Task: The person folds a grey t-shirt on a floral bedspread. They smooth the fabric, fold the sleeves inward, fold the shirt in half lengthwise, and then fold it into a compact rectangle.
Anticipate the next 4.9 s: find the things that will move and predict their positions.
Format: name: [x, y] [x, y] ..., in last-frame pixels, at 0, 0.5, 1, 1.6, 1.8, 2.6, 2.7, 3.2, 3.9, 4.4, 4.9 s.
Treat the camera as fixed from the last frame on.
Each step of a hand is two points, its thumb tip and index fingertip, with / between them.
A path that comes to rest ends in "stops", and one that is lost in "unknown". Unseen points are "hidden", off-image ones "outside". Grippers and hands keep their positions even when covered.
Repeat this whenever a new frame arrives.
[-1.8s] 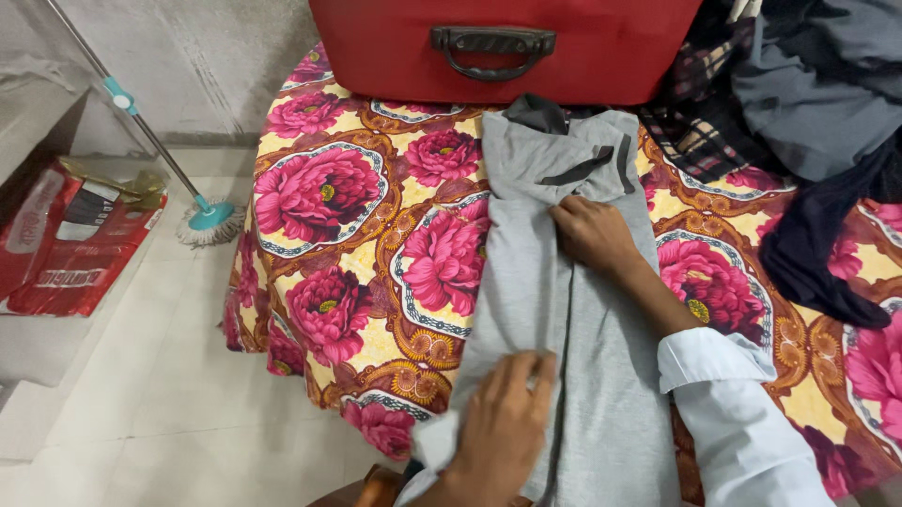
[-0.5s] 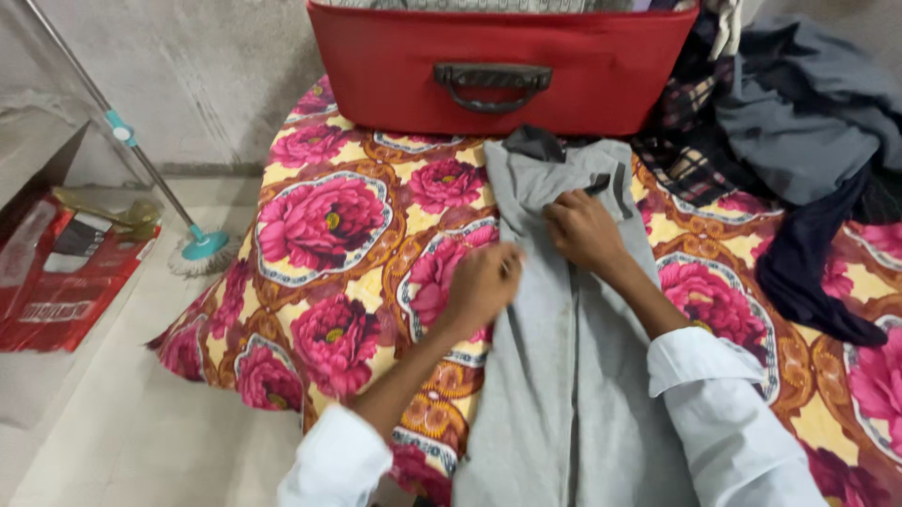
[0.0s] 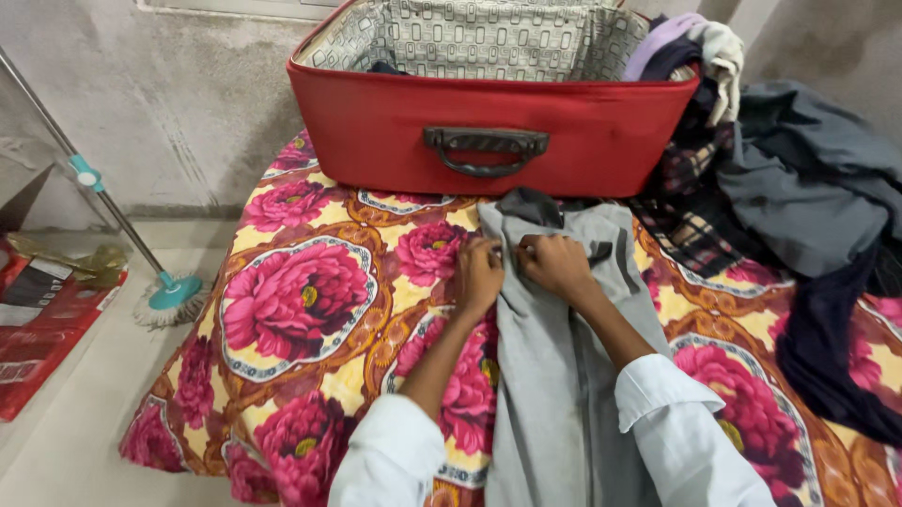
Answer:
grey t-shirt with dark trim: [571, 359] [552, 337] [551, 335] [545, 339] [547, 340] [548, 339] [547, 340] [570, 353] [580, 362] [575, 375] [569, 384]
left hand: [491, 255]/[496, 243] [486, 259]/[497, 245] [505, 258]/[495, 233] [516, 270]/[516, 240] [518, 275]/[519, 246] [513, 267]/[508, 253] [513, 267]/[507, 252] [508, 276]/[519, 249] [516, 280]/[514, 249] [500, 260]/[497, 239] [504, 241]/[492, 225]
right hand: [521, 251]/[525, 249] [493, 215]/[489, 199] [518, 200]/[516, 192] [505, 214]/[506, 195] [515, 206]/[506, 192] [507, 208]/[514, 184] [504, 212]/[508, 192] [537, 286]/[529, 260] [579, 280]/[566, 268] [512, 310]/[507, 291] [495, 318]/[490, 290]

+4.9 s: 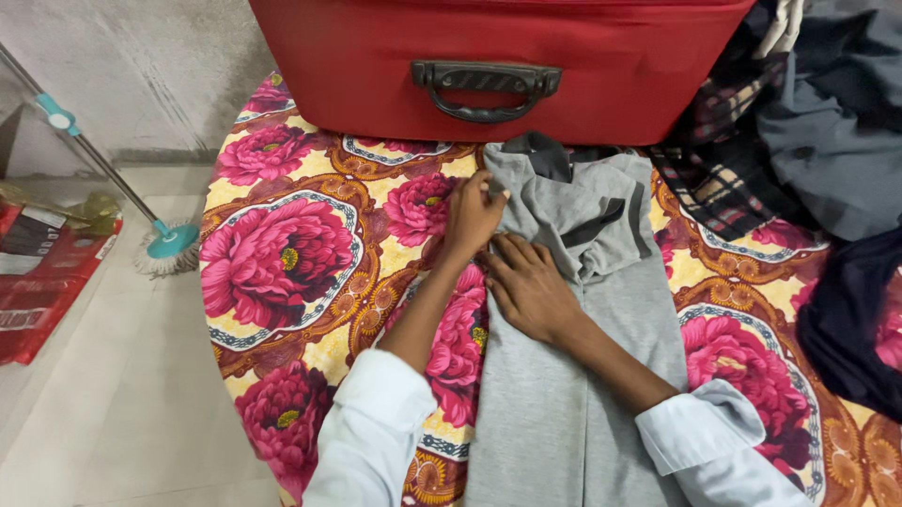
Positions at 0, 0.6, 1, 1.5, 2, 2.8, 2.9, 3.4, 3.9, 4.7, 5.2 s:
grey t-shirt with dark trim: [571, 352] [600, 316] [598, 314] [595, 312] [596, 314] [589, 306] [590, 305] [590, 309] [572, 334] [583, 334] [584, 350]
left hand: [504, 194]/[491, 176] [615, 175]/[612, 165] [639, 201]/[647, 176] [599, 184]/[610, 152] [608, 203]/[629, 159] [487, 174]/[493, 151] [489, 176]/[490, 150] [489, 218]/[493, 201] [485, 248]/[485, 229] [494, 278]/[492, 259] [496, 279]/[494, 260]
right hand: [491, 284]/[486, 253] [485, 296]/[482, 251] [484, 287]/[482, 252] [484, 296]/[480, 251] [482, 299]/[480, 251] [480, 298]/[470, 261] [478, 299]/[469, 261] [501, 268]/[494, 244] [517, 263]/[499, 246] [496, 360]/[488, 351] [491, 485]/[465, 466]

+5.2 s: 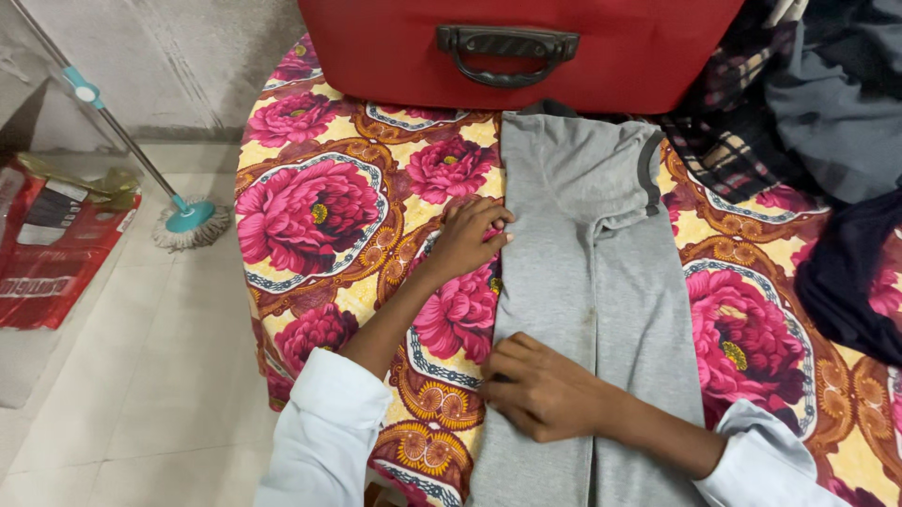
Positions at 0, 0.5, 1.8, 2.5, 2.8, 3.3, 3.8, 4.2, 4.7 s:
grey t-shirt with dark trim: [592, 299] [594, 311] [597, 324] [593, 306] [589, 300] [591, 293] stops
left hand: [509, 240]/[507, 222] [506, 241]/[507, 223] [534, 365]/[556, 370] [596, 246]/[606, 230] [605, 209]/[607, 205] [597, 189]/[589, 173] [578, 189]/[550, 147] [535, 182]/[534, 128] [537, 190]/[537, 153]
right hand: [505, 413]/[482, 396] outside/[535, 492] [657, 433]/[609, 417] [647, 232]/[649, 208] [637, 208]/[649, 195] [618, 240]/[595, 199] [605, 243]/[588, 200] [608, 242]/[585, 208] [604, 246]/[578, 222]

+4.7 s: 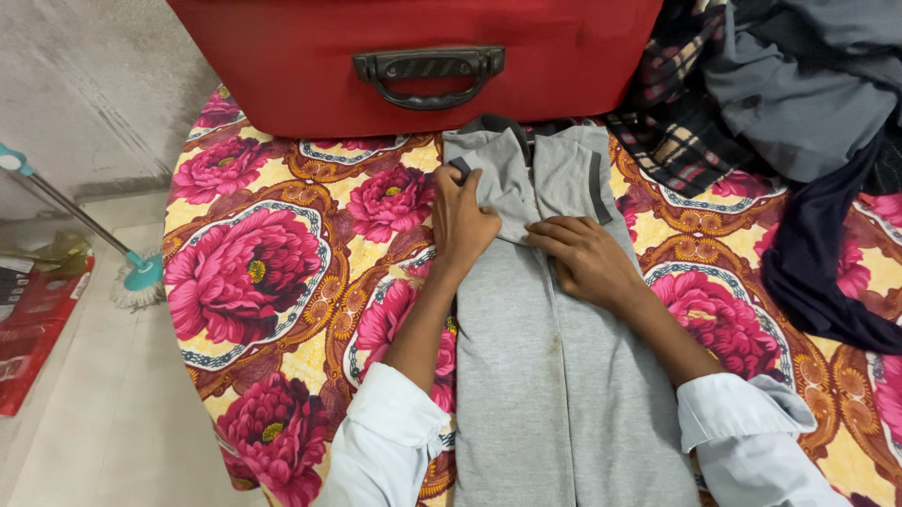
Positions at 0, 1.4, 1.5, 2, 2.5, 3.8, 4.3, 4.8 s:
grey t-shirt with dark trim: [552, 307] [550, 307] [549, 308] [552, 309] [555, 313] [581, 406] [589, 438] [579, 365]
left hand: [484, 207]/[478, 168] [522, 182]/[529, 155] [522, 187]/[529, 155] [534, 199]/[532, 159] [521, 242]/[525, 211] [498, 506]/[539, 480] outside [478, 493]/[492, 469]
right hand: [558, 259]/[527, 238] [550, 267]/[520, 239] [551, 267]/[521, 240] [552, 260]/[526, 230] [553, 262]/[534, 247] [648, 488]/[599, 443] outside outside/[706, 483]

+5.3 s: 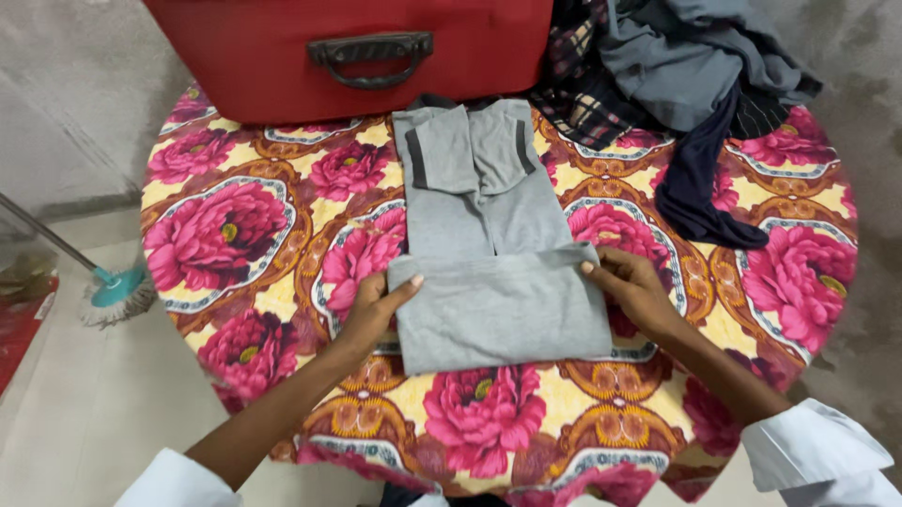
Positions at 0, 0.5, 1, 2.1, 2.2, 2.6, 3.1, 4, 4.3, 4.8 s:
grey t-shirt with dark trim: [490, 246] [488, 225] [482, 232] [471, 206] [469, 201] [473, 213] stops
left hand: [415, 281]/[421, 284] [420, 235]/[429, 216] [413, 252]/[413, 236] [407, 321]/[438, 327] [410, 315]/[436, 318] [416, 239]/[419, 222] [412, 211]/[413, 210] [425, 227]/[418, 213] [426, 226]/[420, 219] [444, 219]/[448, 210]
right hand: [583, 268]/[580, 276] [595, 234]/[591, 208] [569, 245]/[564, 234] [475, 263]/[430, 262] [468, 264]/[451, 257] [472, 232]/[487, 237] [479, 217]/[483, 216] [455, 294]/[443, 277] [432, 343]/[417, 325] [524, 248]/[509, 230]

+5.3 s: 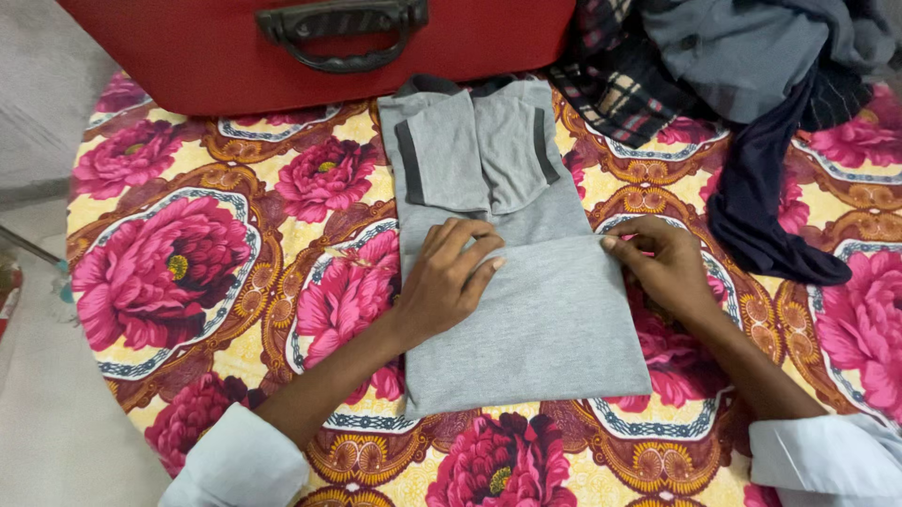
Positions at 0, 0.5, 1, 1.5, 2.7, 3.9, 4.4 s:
grey t-shirt with dark trim: [507, 246] [498, 245] [504, 252] [499, 247] [506, 342] [503, 251] [501, 256]
left hand: [498, 265]/[497, 248] [566, 309]/[585, 267] [493, 400]/[520, 328] [425, 409]/[443, 380] outside [413, 175]/[406, 171] [492, 233]/[475, 186]
right hand: [607, 248]/[609, 237] [613, 264]/[612, 243] [650, 345]/[605, 330] [652, 374]/[615, 364] outside [567, 171]/[573, 162] [495, 226]/[490, 184]

